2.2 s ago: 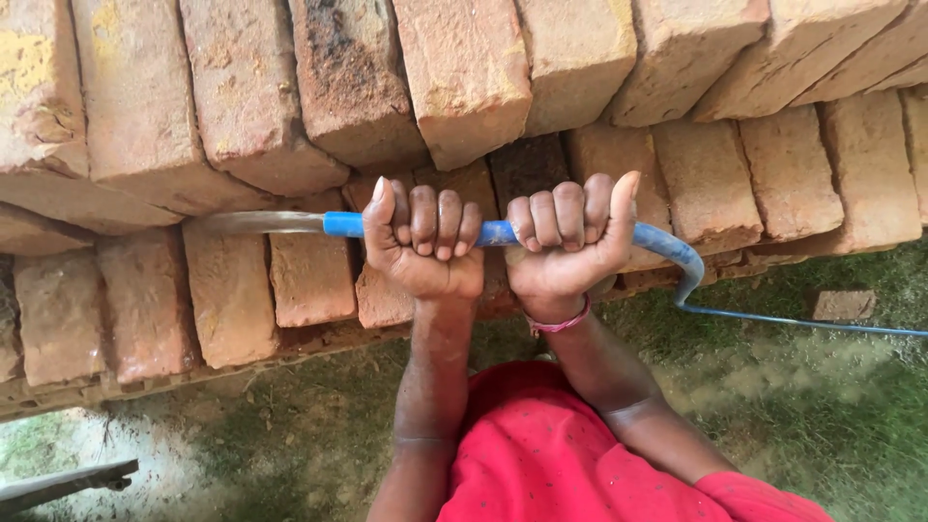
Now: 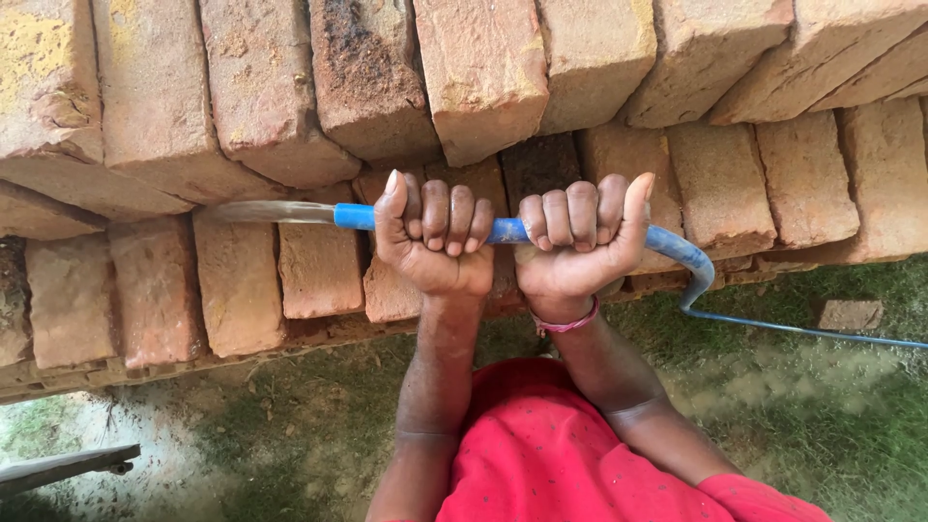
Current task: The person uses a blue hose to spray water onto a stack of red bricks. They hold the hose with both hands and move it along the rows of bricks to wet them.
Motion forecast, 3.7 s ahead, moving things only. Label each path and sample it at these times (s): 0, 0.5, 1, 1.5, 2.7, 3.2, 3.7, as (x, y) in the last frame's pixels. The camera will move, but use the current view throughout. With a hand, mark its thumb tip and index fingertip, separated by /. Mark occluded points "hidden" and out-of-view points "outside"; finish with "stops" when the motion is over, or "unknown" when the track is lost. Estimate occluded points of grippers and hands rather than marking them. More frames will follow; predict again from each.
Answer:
left hand: (387, 177)/(410, 231) (386, 176)/(410, 230) (388, 176)/(410, 231) (391, 176)/(413, 232) (392, 181)/(415, 232) (393, 192)/(417, 240) (395, 200)/(420, 251)

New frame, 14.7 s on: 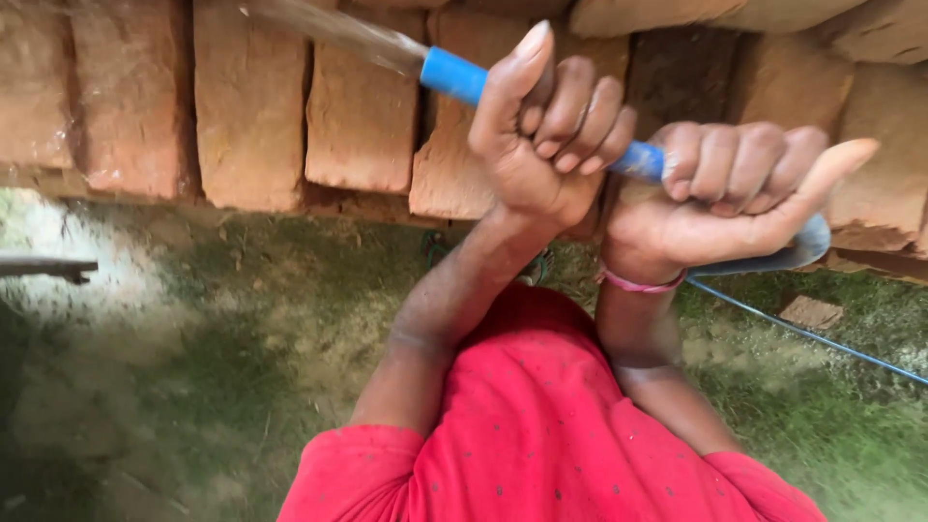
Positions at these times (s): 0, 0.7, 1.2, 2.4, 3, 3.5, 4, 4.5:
blue water hose: (642, 161) (651, 162) (652, 160) (702, 107) (674, 85) (702, 93) (628, 166) (609, 169)
left hand: (521, 36)/(517, 137) (532, 38)/(524, 138) (532, 41)/(527, 134) outside/(551, 83) outside/(594, 35) outside/(574, 46) outside/(504, 118) (481, 18)/(478, 133)
right hand: (859, 164)/(769, 195) (868, 172)/(780, 204) (878, 170)/(782, 201) (829, 117)/(794, 136) unknown

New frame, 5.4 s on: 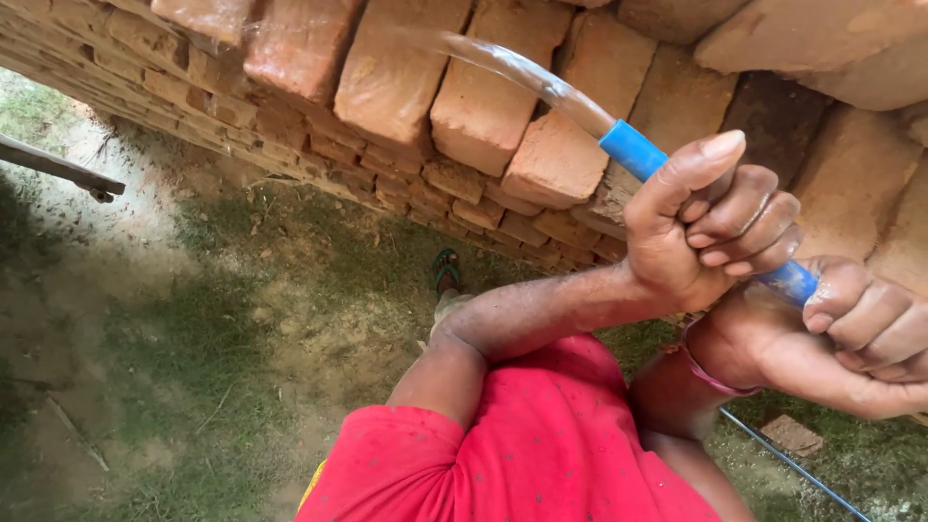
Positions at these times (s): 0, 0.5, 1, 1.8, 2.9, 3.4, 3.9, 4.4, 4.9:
blue water hose: (789, 281) (770, 218) (744, 201) (749, 205) (745, 206) (747, 208) (748, 210) (749, 207) (786, 242)
left hand: (723, 135)/(679, 225) (693, 88)/(661, 176) (682, 84)/(650, 155) (681, 88)/(652, 158) (682, 87)/(649, 162) (680, 87)/(649, 157) (683, 88)/(651, 158) (679, 88)/(651, 158) (713, 111)/(682, 188)
right hand: outside/(867, 365) outside/(868, 287) outside/(852, 262) outside/(848, 269) outside/(845, 275) outside/(844, 274) outside/(844, 276) outside/(837, 279) outside/(888, 321)

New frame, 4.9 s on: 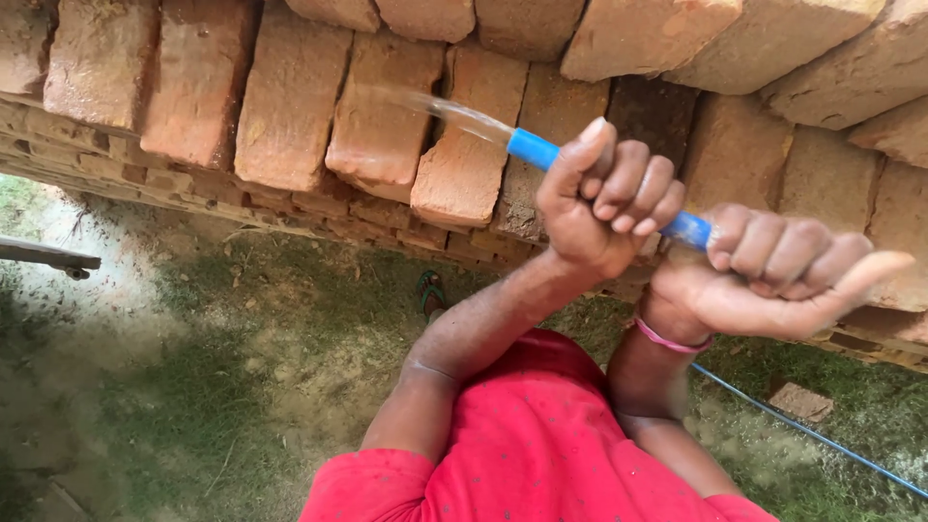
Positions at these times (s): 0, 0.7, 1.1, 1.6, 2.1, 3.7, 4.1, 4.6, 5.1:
blue water hose: (690, 229) (779, 300) (834, 335) (767, 300) (655, 299) (717, 250) (711, 259) (756, 343) (736, 354)
left hand: (590, 121)/(582, 195) (669, 174)/(649, 252) (762, 201)/(729, 260) (662, 179)/(648, 239) (515, 157)/(501, 233) (684, 153)/(667, 190) (710, 161)/(677, 193) (774, 251)/(735, 272) (752, 265)/(715, 285)
right hand: (895, 275)/(803, 287) outside/(857, 374) (895, 408)/(832, 389) (823, 366)/(788, 360) (774, 388)/(757, 384) (812, 300)/(762, 309) (802, 314)/(752, 317) (828, 409)/(787, 404) (810, 417)/(768, 413)

